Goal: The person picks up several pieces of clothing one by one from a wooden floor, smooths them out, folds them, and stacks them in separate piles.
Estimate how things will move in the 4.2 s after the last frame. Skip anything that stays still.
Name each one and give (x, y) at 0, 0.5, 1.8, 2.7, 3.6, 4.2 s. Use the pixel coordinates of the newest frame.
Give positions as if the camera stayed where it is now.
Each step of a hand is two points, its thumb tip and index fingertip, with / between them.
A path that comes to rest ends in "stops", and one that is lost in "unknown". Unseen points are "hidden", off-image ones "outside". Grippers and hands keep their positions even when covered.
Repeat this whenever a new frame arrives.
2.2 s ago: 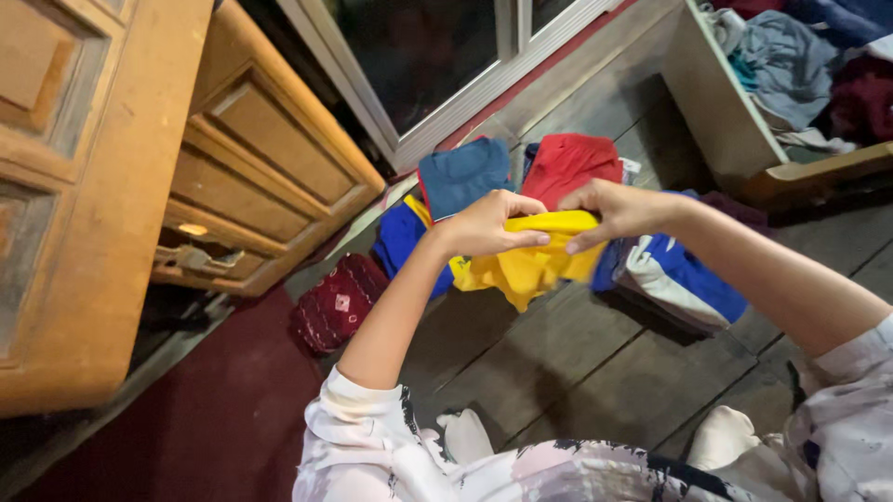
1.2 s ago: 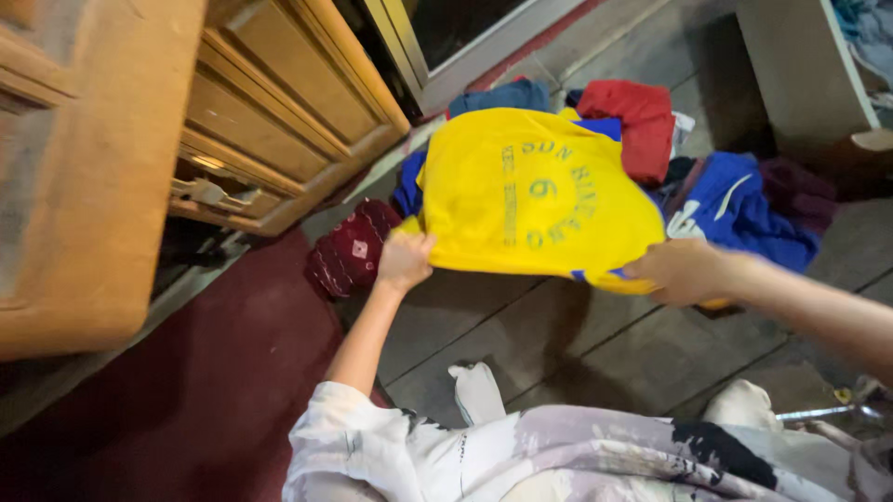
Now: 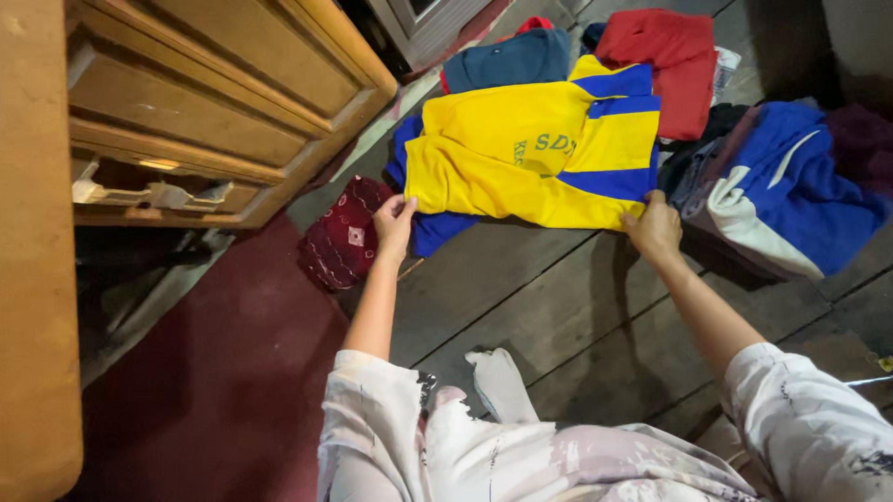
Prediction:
yellow jersey with blue trim: (530, 153) (510, 162) (517, 205) (499, 221) (531, 228) (550, 230)
left hand: (413, 201)/(412, 196) (374, 195)/(374, 192) (467, 221)/(471, 217) (387, 186)/(385, 180) (437, 208)/(422, 203) (482, 236)/(457, 213)
right hand: (625, 216)/(649, 197) (615, 232)/(629, 223) (605, 265)/(602, 249) (626, 188)/(629, 169) (539, 236)/(546, 233) (535, 225)/(541, 209)

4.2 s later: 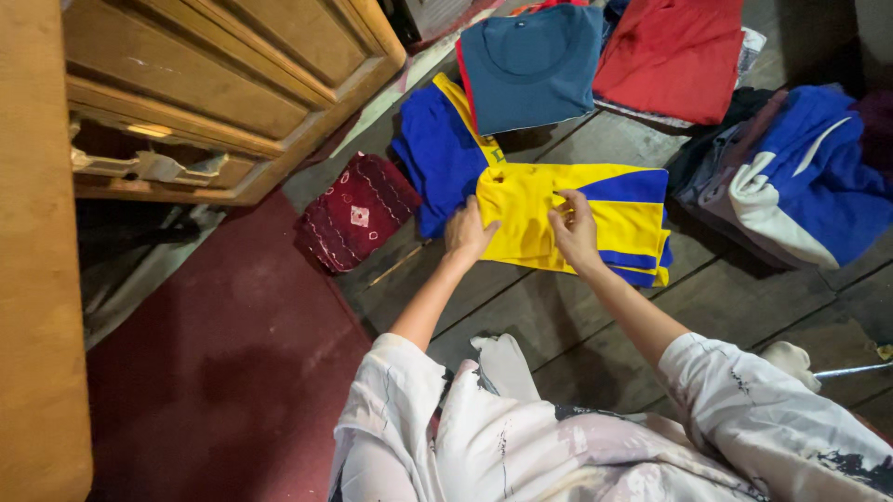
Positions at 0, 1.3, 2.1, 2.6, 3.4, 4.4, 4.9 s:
yellow jersey with blue trim: (569, 219) (571, 217) (621, 227) (569, 229) (428, 180) (423, 160) (441, 153)
left hand: (498, 223)/(473, 200) (499, 201)/(479, 180) (609, 258)/(606, 211) (564, 238)/(549, 210) (421, 188)/(398, 186) (488, 172)/(455, 139) (594, 199)/(582, 133)
right hand: (553, 214)/(560, 197) (576, 215)/(582, 198) (656, 216)/(655, 197) (593, 208)/(607, 185) (461, 187)/(460, 166) (532, 111)/(534, 115) (600, 196)/(599, 152)

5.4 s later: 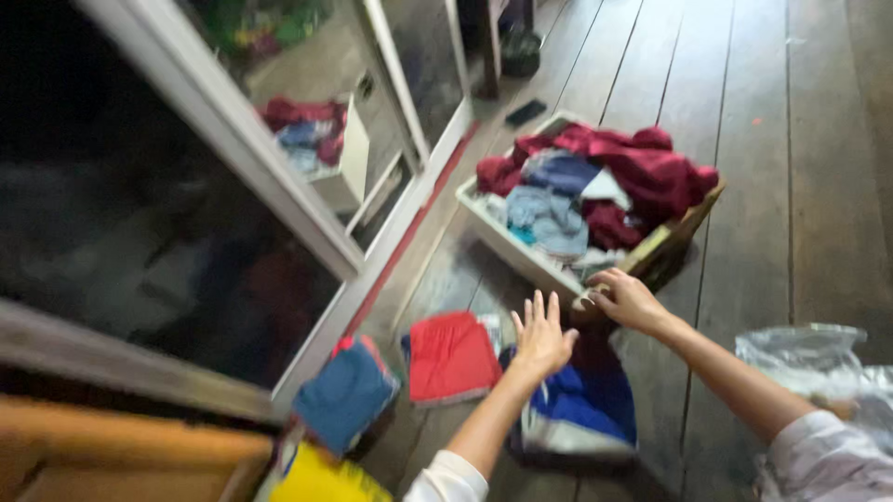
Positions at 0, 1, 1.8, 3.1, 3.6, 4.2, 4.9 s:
navy, white and grey pants: (565, 174) (551, 226) (402, 431) (420, 406) (491, 500) (476, 484) (596, 386)
left hand: (575, 332)/(550, 290) (509, 242)/(528, 240) (341, 391)/(335, 386) (408, 426)/(391, 407) outside outside (573, 389)/(546, 373)
right hand: (592, 295)/(590, 280) (556, 273)/(558, 272) (465, 374)/(449, 367) (424, 367)/(407, 364) outside (529, 494)/(502, 460) (640, 395)/(646, 368)

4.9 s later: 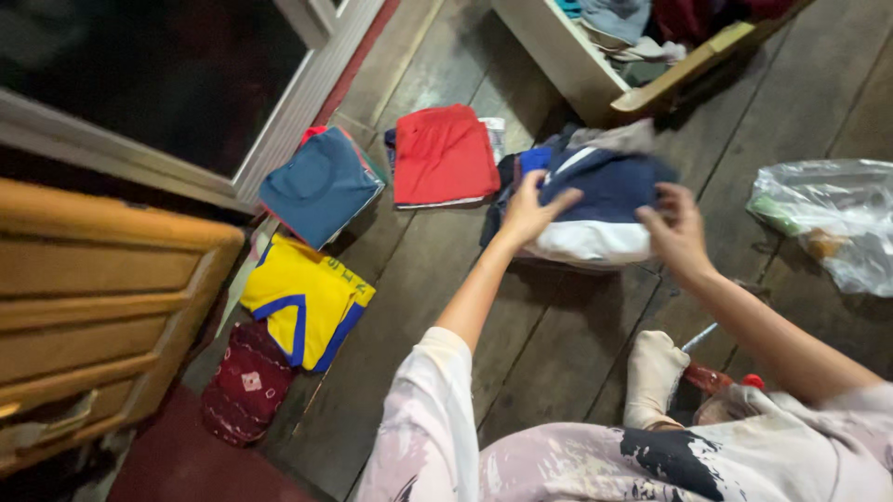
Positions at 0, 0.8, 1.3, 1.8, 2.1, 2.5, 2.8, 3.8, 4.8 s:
navy, white and grey pants: (597, 198) (598, 182) (603, 153) (599, 149) (596, 147) (607, 146) (590, 191) (579, 210) (566, 218)
stack of clothes with blue and white garment: (527, 174) (546, 185) (545, 173) (548, 185) (557, 197) (558, 196) (542, 186) (519, 190) (519, 190)
left hand: (573, 197)/(547, 177) (509, 218)/(510, 227) (538, 202)/(537, 204) (491, 221)/(487, 207) (530, 209)/(520, 206) (514, 222)/(502, 202) (512, 207)/(501, 195) (551, 227)/(528, 221) (550, 211)/(544, 171)
right hand: (641, 214)/(658, 187) (563, 273)/(553, 208) (574, 216)/(571, 152) (577, 208)/(566, 153) (581, 197)/(564, 153) (596, 198)/(572, 164) (587, 225)/(576, 208) (623, 204)/(619, 197) (565, 225)/(571, 180)

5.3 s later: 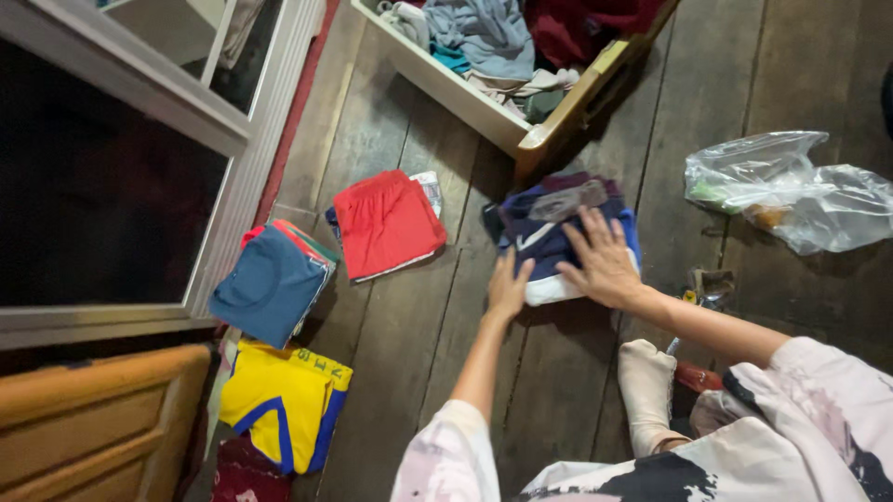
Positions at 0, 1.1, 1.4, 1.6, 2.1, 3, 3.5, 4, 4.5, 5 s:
navy, white and grey pants: (561, 240) (620, 209) stops
stack of clothes with blue and white garment: (561, 251) (565, 222) stops
wooden drawer of clothes: (523, 63) (535, 38) (512, 62) stops
maroon trousers: (593, 21) outside (559, 14) (477, 157) (401, 340) (409, 320) (429, 315) (379, 378) outside outside
left hand: (530, 263)/(509, 247) (500, 186)/(486, 174) (450, 150)/(473, 155) (407, 182)/(457, 179) (342, 348)/(332, 339) (397, 358)/(356, 340) (406, 297)/(402, 300) (321, 373)/(321, 335) (155, 480)/(121, 461) outside
right hand: (560, 269)/(568, 223) (598, 80)/(619, 23) (523, 136)/(513, 119) (472, 298)/(450, 290) (440, 274)/(432, 269) (457, 288)/(435, 266) (457, 293)/(448, 289) (450, 268)/(424, 264) (400, 290)/(366, 267) outside

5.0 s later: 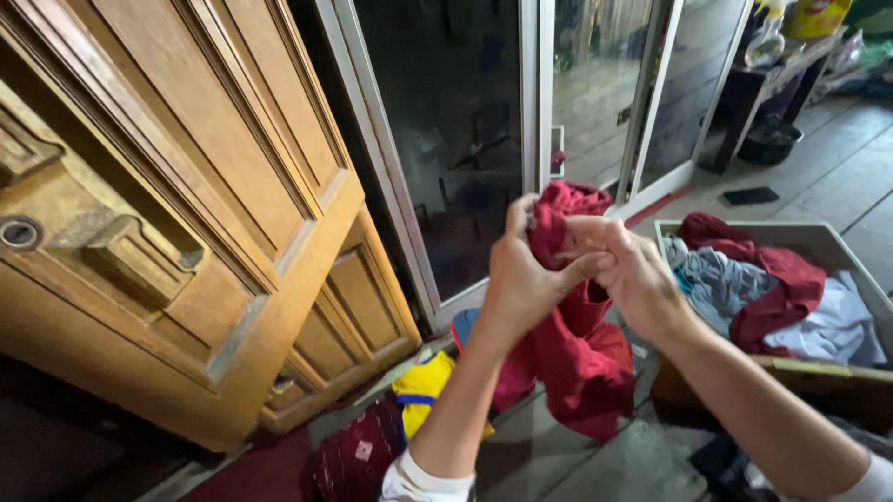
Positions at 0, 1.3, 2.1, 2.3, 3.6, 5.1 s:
maroon trousers: (575, 314) (566, 293) (517, 428) (525, 439) (527, 442) (575, 451)
left hand: (584, 251)/(548, 204) (494, 377)/(498, 357) (429, 452)/(419, 440) (402, 431)/(389, 430) (422, 436)/(412, 440) (585, 456)/(581, 427)
right hand: (614, 233)/(575, 229) (632, 200)/(621, 196) (676, 420)/(678, 422) (653, 457)/(670, 460) (470, 456)/(471, 434) (622, 453)/(586, 444)

